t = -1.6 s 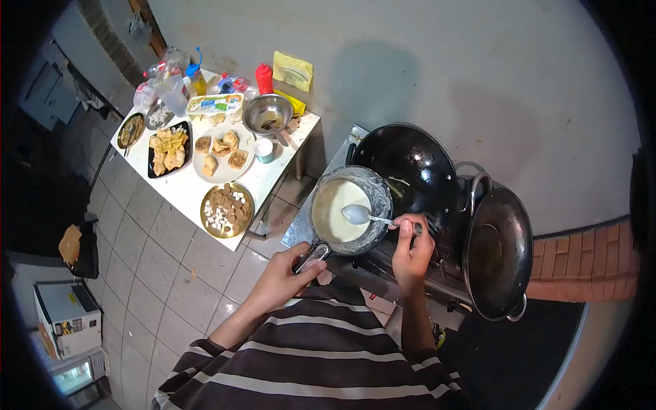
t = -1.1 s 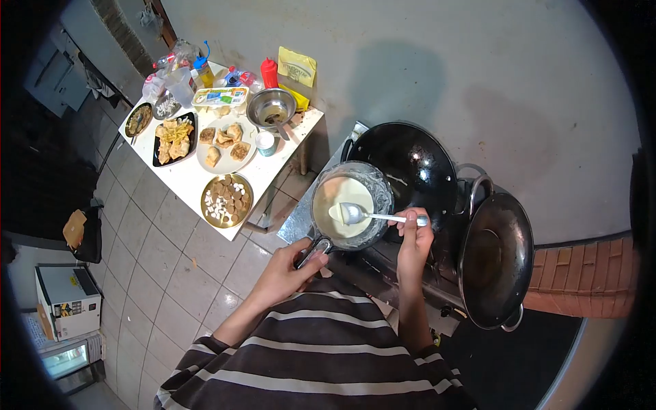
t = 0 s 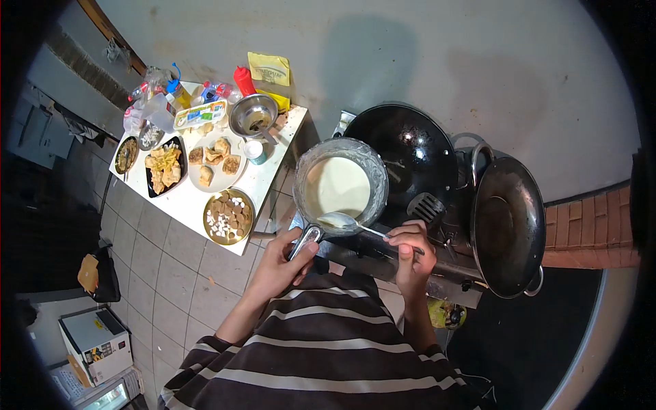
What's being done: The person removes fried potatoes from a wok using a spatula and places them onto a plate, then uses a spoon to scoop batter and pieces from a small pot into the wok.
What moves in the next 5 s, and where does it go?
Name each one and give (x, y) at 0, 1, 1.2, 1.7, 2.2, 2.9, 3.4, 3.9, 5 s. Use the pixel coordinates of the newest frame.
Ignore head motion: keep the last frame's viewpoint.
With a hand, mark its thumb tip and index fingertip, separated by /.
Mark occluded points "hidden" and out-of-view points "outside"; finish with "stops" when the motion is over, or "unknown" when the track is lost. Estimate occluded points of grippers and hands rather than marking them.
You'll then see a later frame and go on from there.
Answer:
small metal saucepan of batter: (340, 187) (326, 199) (336, 199) (368, 199) (353, 182) (338, 182) (332, 179) (365, 181) (423, 206)
metal spoon: (363, 228) (351, 236) (362, 237) (394, 222) (440, 170) (402, 180) (412, 181) (438, 185) (454, 206)
batter-coated potato strip: (328, 221) (315, 234) (326, 235) (357, 224) (416, 163) (389, 182) (386, 184) hidden hidden
left hand: (317, 242)/(312, 250) (308, 254)/(302, 264) (318, 255)/(312, 265) (350, 254)/(344, 261) (340, 236)/(335, 244) (325, 235)/(323, 245) (322, 233)/(319, 244) (351, 241)/(341, 244) (397, 257)/(386, 259)
right hand: (400, 237)/(393, 239) (393, 246)/(385, 245) (405, 241)/(395, 243) (439, 212)/(427, 218) (471, 173)/(461, 172) (417, 180)/(413, 181) (434, 176)/(428, 180) (486, 184)/(472, 186) (474, 214)/(469, 215)

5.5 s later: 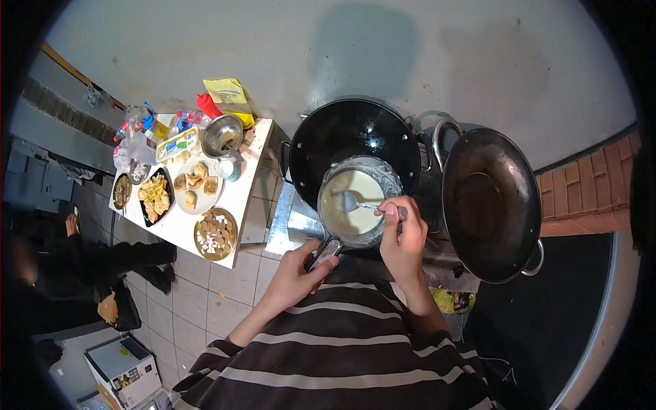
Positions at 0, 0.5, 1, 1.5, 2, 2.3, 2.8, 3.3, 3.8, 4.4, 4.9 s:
small metal saucepan of batter: (360, 202) (354, 198) (357, 195) (371, 198) (372, 199) (370, 197) (350, 186) (319, 191) (281, 202) (270, 195) (297, 187)
metal spoon: (366, 206) (357, 206) (378, 207) (398, 214) (396, 220) (391, 221) (364, 227) (339, 232) (307, 225) (285, 209) (314, 212)
left hand: (337, 258)/(325, 262) (333, 256)/(325, 259) (338, 253)/(330, 255) (346, 252)/(337, 257) (344, 252)/(332, 255) (342, 251)/(331, 255) (329, 246)/(322, 252) (301, 253)/(297, 254) (263, 256)/(259, 260) (259, 251)/(255, 257) (284, 249)/(278, 253)
right hand: (389, 204)/(386, 207) (389, 197)/(382, 204) (416, 201)/(405, 208) (429, 212)/(420, 216) (430, 219)/(420, 223) (427, 218)/(417, 222) (396, 247)/(394, 244) (373, 247)/(371, 243) (349, 215)/(339, 222) (314, 208)/(311, 210) (343, 208)/(338, 211)

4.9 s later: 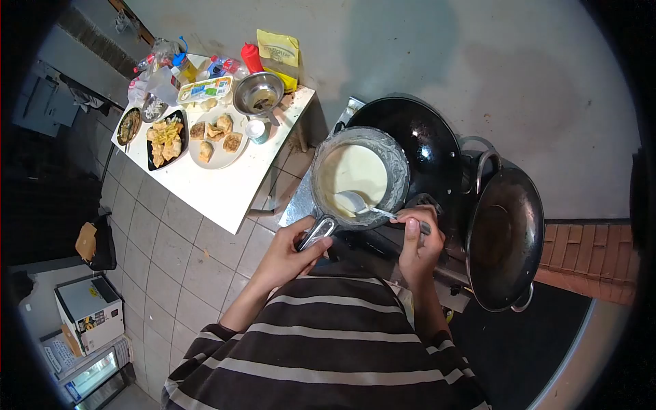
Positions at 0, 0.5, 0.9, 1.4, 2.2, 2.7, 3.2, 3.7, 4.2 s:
small metal saucepan of batter: (360, 178) (379, 176) (390, 181) (385, 184) (377, 183) (378, 186) (375, 187) (375, 189) (355, 184)
metal spoon: (375, 210) (404, 213) (415, 216) (405, 222) (402, 226) (401, 226) (400, 227) (397, 218) (433, 195)
batter-coated potato strip: (344, 208) (357, 208) (369, 214) (362, 216) (357, 215) (357, 218) (354, 219) (350, 214) (390, 186)
left hand: (330, 239)/(320, 242) (349, 239)/(342, 237) (357, 242)/(345, 247) (352, 246)/(345, 247) (347, 247)/(340, 247) (347, 250)/(341, 248) (347, 250)/(338, 250) (346, 251)/(337, 253) (331, 244)/(325, 246)
right hand: (407, 215)/(400, 216) (439, 225)/(431, 227) (448, 231)/(441, 233) (427, 234)/(426, 235) (436, 236)/(428, 238) (442, 234)/(431, 234) (442, 234)/(428, 236) (445, 211)/(430, 218) (479, 197)/(466, 200)

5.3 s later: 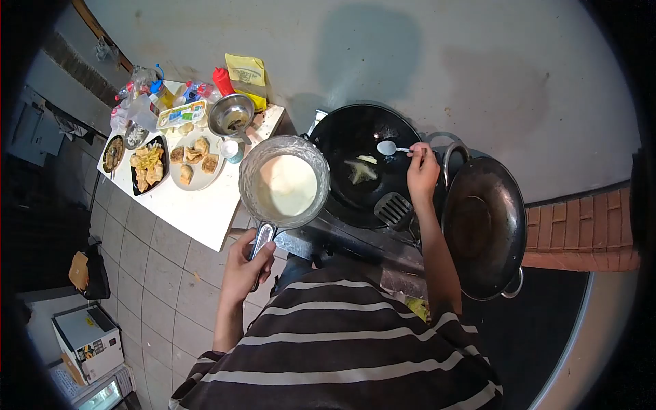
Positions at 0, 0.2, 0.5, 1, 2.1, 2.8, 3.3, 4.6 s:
small metal saucepan of batter: (285, 182) (288, 182) (298, 182) (298, 189) (271, 192) (286, 210) (293, 212) (288, 213)
metal spoon: (400, 150) (404, 150) (407, 157) (327, 185) (286, 224) (289, 222) (305, 224) (300, 254)
clump of batter-coated potato strips: hidden hidden hidden hidden hidden hidden (266, 219) (265, 243)
left hand: (274, 241)/(271, 243) (276, 239)/(273, 242) (286, 239)/(281, 243) (279, 247)/(274, 250) (252, 252)/(247, 255) (267, 268)/(262, 267) (272, 271)/(267, 269) (271, 274)/(265, 275)
right hand: (418, 144)/(413, 147) (432, 146)/(424, 148) (458, 157)/(445, 159) (349, 190)/(347, 191) (312, 231)/(309, 232) (314, 219)/(310, 223) (346, 224)/(334, 227) (333, 267)/(330, 265)

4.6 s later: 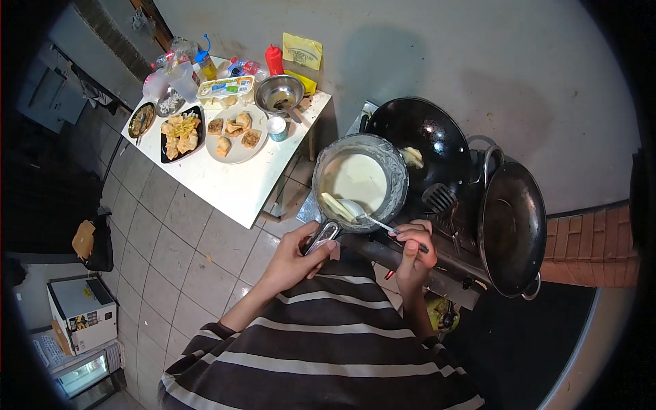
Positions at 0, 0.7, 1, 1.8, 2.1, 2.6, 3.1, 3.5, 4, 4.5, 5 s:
small metal saucepan of batter: (361, 181) (363, 184) (363, 184) (364, 187) (365, 188) (366, 190) (367, 200) (374, 205) (371, 207) (378, 203) (383, 183)
metal spoon: (374, 220) (384, 228) (381, 223) (389, 216) (382, 225) (380, 233) (381, 237) (389, 243) (389, 239) (412, 222) (458, 171)
clump of batter-coated potato strips: (338, 207) (345, 216) (344, 211) (347, 209) (346, 214) (349, 216) (350, 224) (356, 231) (348, 229) (378, 220) (437, 164)
right hand: (409, 234)/(401, 235) (418, 247)/(411, 244) (416, 238)/(409, 236) (434, 217)/(421, 221) (421, 235)/(410, 237) (411, 251)/(404, 251) (414, 248)/(404, 249) (424, 253)/(412, 255) (426, 245)/(415, 243) (456, 220)/(442, 221) (487, 171)/(475, 170)

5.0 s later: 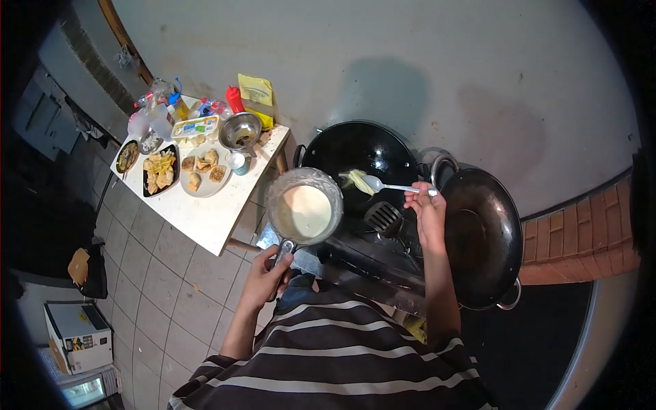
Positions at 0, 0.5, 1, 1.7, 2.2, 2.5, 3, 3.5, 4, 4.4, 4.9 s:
small metal saucepan of batter: (304, 206) (290, 190) (287, 188) (327, 200) (353, 225) (362, 235) (364, 226) (347, 197) (322, 178) (309, 175) (315, 172)
metal spoon: (393, 187) (376, 186) (388, 178) (361, 194) (389, 239) (389, 256) (383, 246) (368, 220) (320, 203) (296, 199) (299, 197)
clump of batter-coated potato strips: (361, 182) (352, 194) (352, 194) hidden hidden hidden hidden hidden hidden hidden hidden
left hand: (293, 253)/(289, 260) (277, 238)/(278, 243) (274, 234)/(273, 240) (309, 255)/(304, 259) (339, 280)/(332, 287) (350, 289)/(342, 296) (346, 278)/(339, 286) (319, 248)/(311, 254) (291, 226)/(282, 232) (275, 221)/(269, 226) (282, 219)/(275, 222)
right hand: (424, 181)/(412, 183) (392, 173)/(387, 179) (418, 167)/(410, 173) (375, 208)/(373, 201) (412, 237)/(405, 241) (410, 248)/(398, 257) (413, 241)/(399, 248) (391, 231)/(384, 230) (340, 213)/(334, 217) (312, 217)/(308, 220) (311, 218)/(307, 220)

